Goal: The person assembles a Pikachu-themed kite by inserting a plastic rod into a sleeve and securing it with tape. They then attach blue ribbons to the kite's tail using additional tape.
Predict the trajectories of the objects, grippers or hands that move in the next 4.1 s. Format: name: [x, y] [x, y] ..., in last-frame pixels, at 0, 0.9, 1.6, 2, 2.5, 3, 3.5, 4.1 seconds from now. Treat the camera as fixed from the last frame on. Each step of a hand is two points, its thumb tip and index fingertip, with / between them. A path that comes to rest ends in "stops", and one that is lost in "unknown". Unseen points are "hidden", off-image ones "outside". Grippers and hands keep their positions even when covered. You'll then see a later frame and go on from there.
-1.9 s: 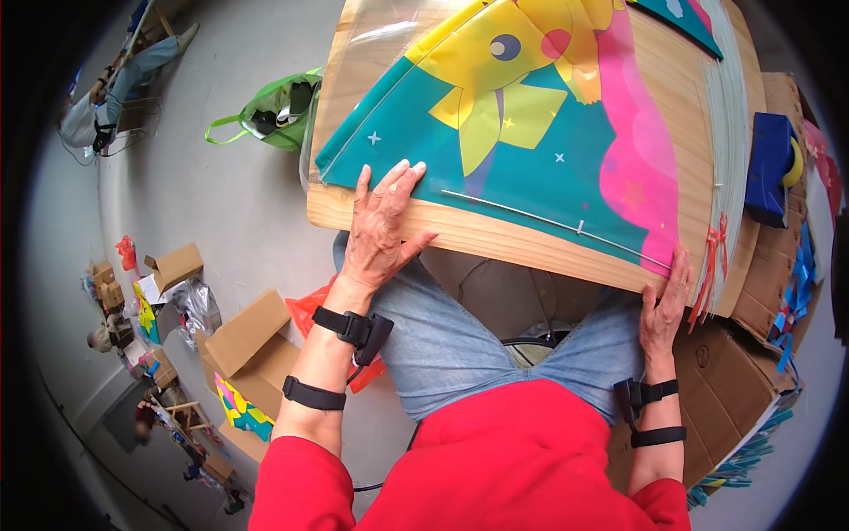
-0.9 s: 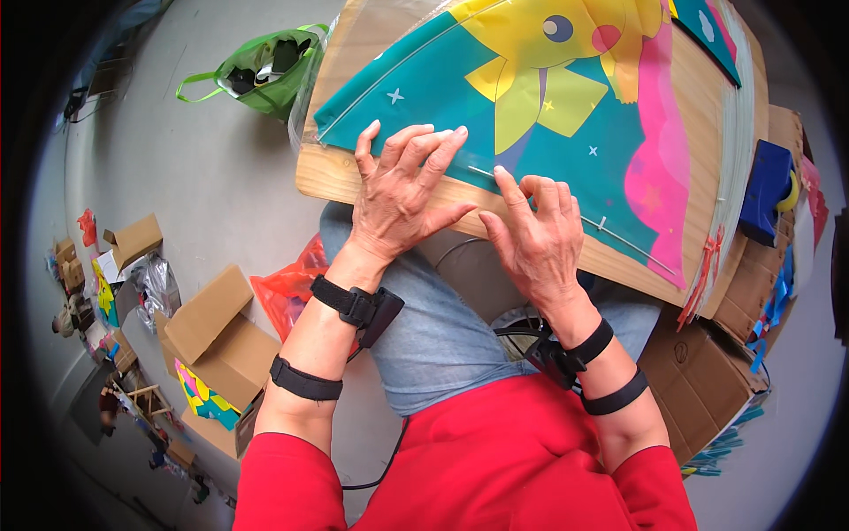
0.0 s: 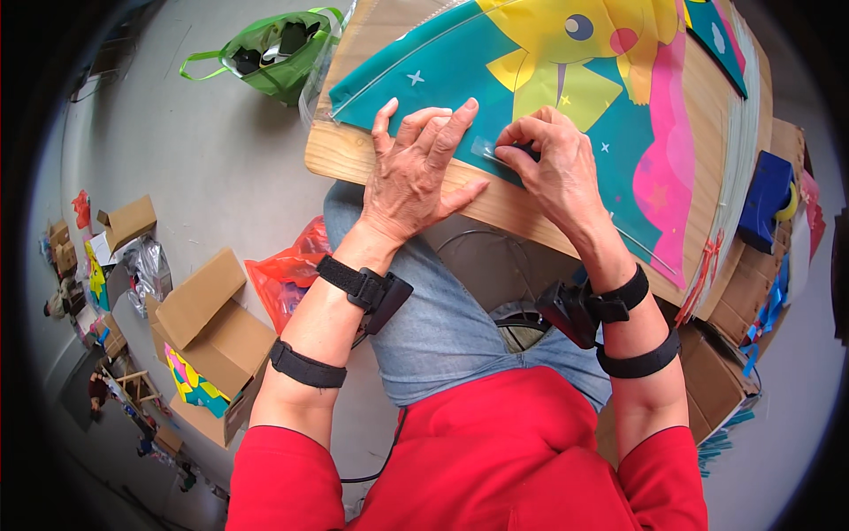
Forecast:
thin white plastic rod: [500, 161] [595, 215] [593, 215] [590, 208] stops
left hand: [477, 182]/[474, 101] [480, 180]/[476, 99] [478, 181]/[485, 113] [477, 182]/[481, 130] [462, 215]/[476, 155] [467, 222]/[489, 153] [450, 215]/[476, 148] [515, 251]/[549, 188]
right hand: [501, 153]/[504, 147] [497, 171]/[506, 149] [492, 171]/[501, 155] [495, 211]/[508, 175] [484, 225]/[502, 184] [530, 245]/[581, 196] [600, 273]/[653, 249] [629, 281]/[679, 277]

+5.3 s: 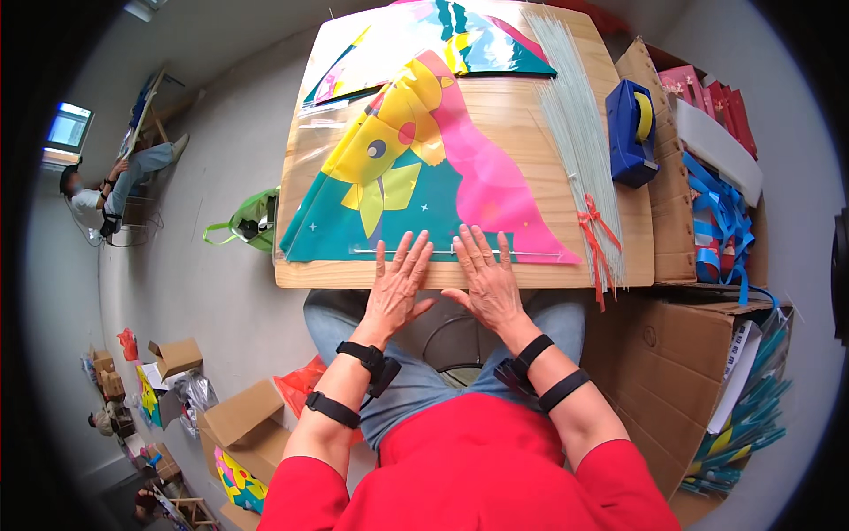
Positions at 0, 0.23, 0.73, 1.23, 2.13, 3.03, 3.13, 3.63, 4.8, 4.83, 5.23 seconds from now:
piece of clear tape: hidden hidden hidden hidden hidden hidden hidden [638, 177] [468, 258] stops
left hand: [429, 303]/[421, 243] [428, 302]/[423, 244] [446, 327]/[460, 290] [450, 332]/[458, 301] [358, 282]/[359, 253] [342, 270]/[350, 252] [372, 261]/[382, 245] [522, 293]/[539, 280] [439, 298]/[449, 273] stops
right hand: [448, 293]/[460, 239] [454, 292]/[470, 240] [649, 157]/[649, 162] [659, 152]/[658, 159] [651, 177]/[651, 178] [650, 176]/[650, 177] [650, 179]/[650, 179] [634, 178]/[635, 180] [473, 256]/[484, 252] stops

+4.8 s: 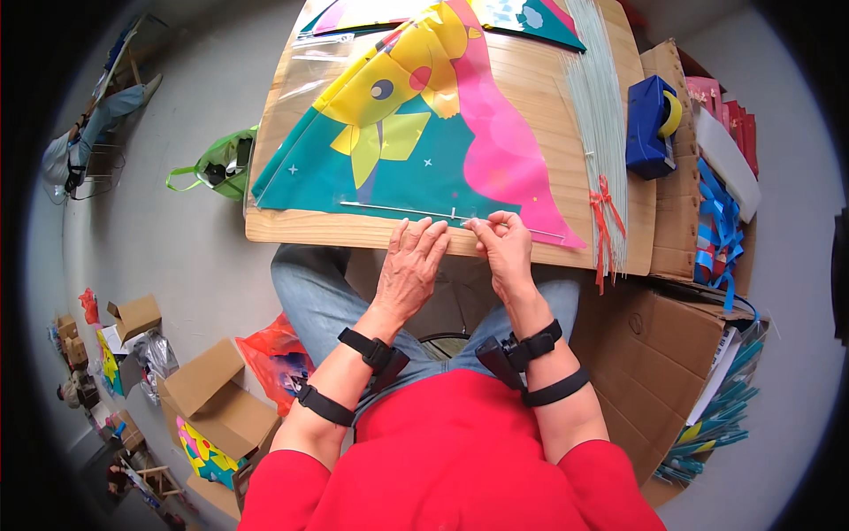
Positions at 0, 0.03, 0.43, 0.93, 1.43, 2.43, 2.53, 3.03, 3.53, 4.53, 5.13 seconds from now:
left hand: [431, 261]/[445, 235] [432, 262]/[446, 236] [433, 263]/[448, 235] [433, 262]/[453, 223] [434, 260]/[455, 222] [438, 257]/[457, 219] [441, 256]/[457, 219] [445, 253]/[455, 224] [444, 269]/[466, 234] [444, 268]/[455, 228] [446, 272]/[457, 228]
right hand: [475, 220]/[486, 217] [474, 219]/[487, 216] [468, 221]/[484, 221] [465, 221]/[482, 223] [464, 220]/[483, 223] [483, 195]/[481, 218] [485, 195]/[481, 218] [494, 204]/[489, 226] [466, 213]/[484, 209] [651, 149]/[654, 160] [652, 166]/[650, 170]

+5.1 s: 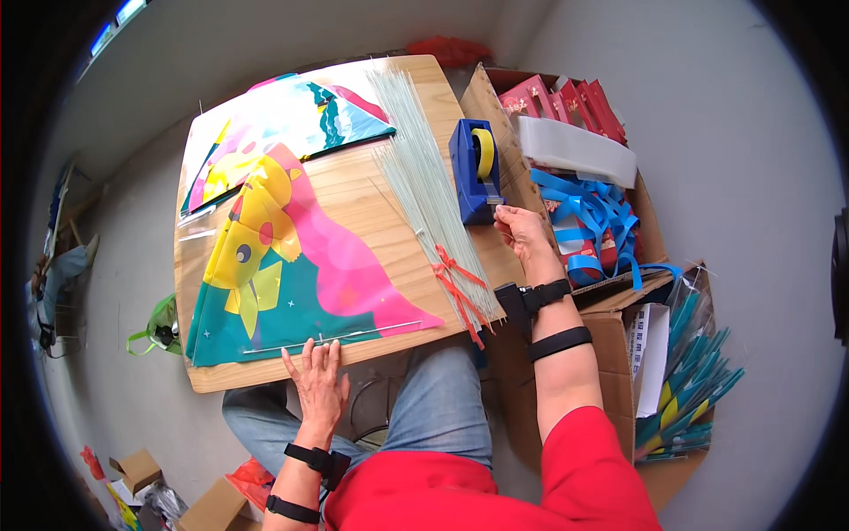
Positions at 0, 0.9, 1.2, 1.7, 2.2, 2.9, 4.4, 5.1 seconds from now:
piece of clear tape: [495, 203] [493, 211] [492, 210] [412, 290] [320, 372] [319, 342] stops
left hand: [343, 379]/[335, 343] [344, 380]/[333, 343] [344, 379]/[334, 343] [332, 371]/[328, 348] [294, 353]/[304, 356] [293, 369]/[299, 339] [300, 365]/[321, 333] [300, 360]/[300, 320]
right hand: [493, 204]/[495, 207] [494, 210]/[491, 214] [487, 215]/[489, 216] [429, 297]/[419, 278] [328, 383]/[332, 347] [334, 363]/[334, 361] [338, 363]/[335, 356] [336, 357]/[337, 352]

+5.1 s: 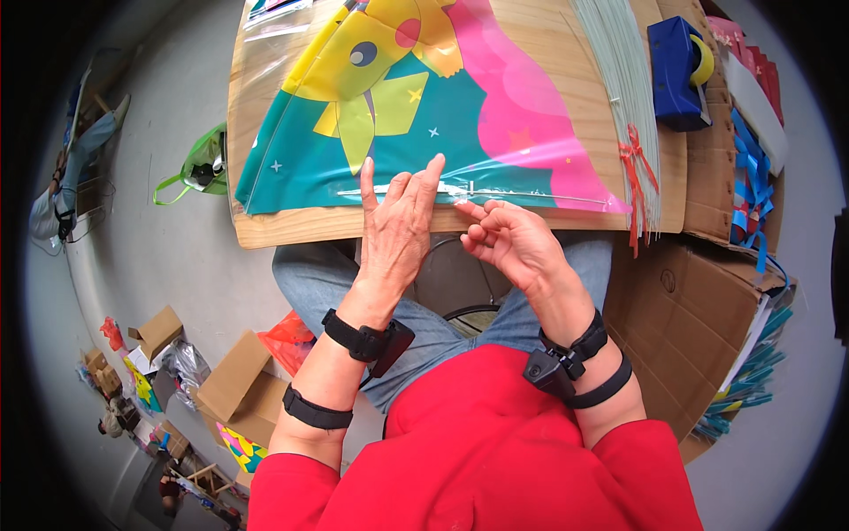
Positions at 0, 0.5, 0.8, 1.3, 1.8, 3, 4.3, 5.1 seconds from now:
piece of clear tape: [459, 195] [459, 194] [454, 189] [490, 118] [463, 210] [494, 172] [457, 189] [457, 193]
left hand: [419, 211]/[442, 157] [415, 233]/[440, 190] [416, 234]/[440, 189] [414, 233]/[442, 188] [457, 212]/[460, 206] [467, 250]/[443, 213] [437, 246]/[456, 223] [438, 247]/[455, 225]
right hand: [482, 219]/[485, 212] [485, 208]/[488, 201] [498, 194]/[498, 192] [551, 150]/[548, 144] [493, 254]/[501, 249] [494, 174]/[502, 174] [463, 179]/[469, 176] [458, 181]/[464, 178]

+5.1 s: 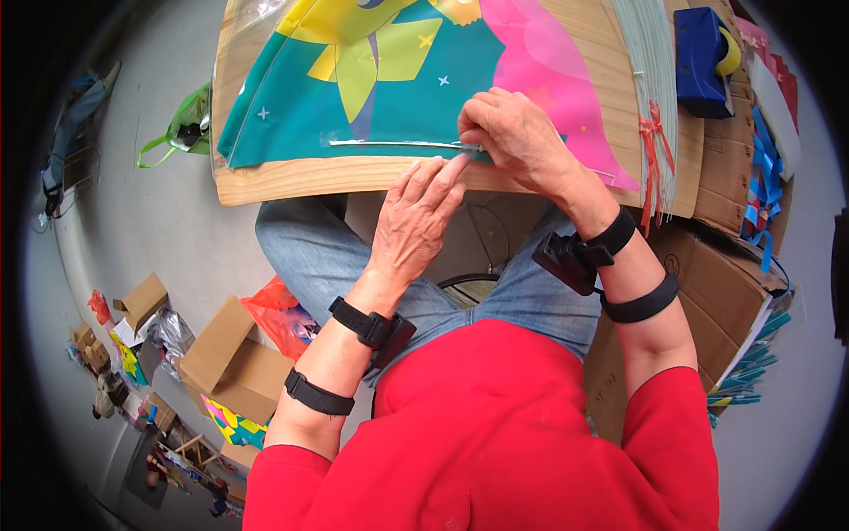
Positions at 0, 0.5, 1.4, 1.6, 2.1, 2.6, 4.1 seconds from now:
left hand: [438, 208]/[458, 184] [437, 210]/[457, 187] [440, 209]/[475, 173] [439, 209]/[477, 169] [441, 196]/[470, 154] [445, 203]/[422, 137] [388, 197]/[402, 157]
right hand: [466, 136]/[474, 133] [468, 137]/[475, 132] [469, 132]/[474, 127] [476, 110]/[478, 96] [483, 129]/[505, 123] [523, 192]/[532, 144] [441, 197]/[430, 159]

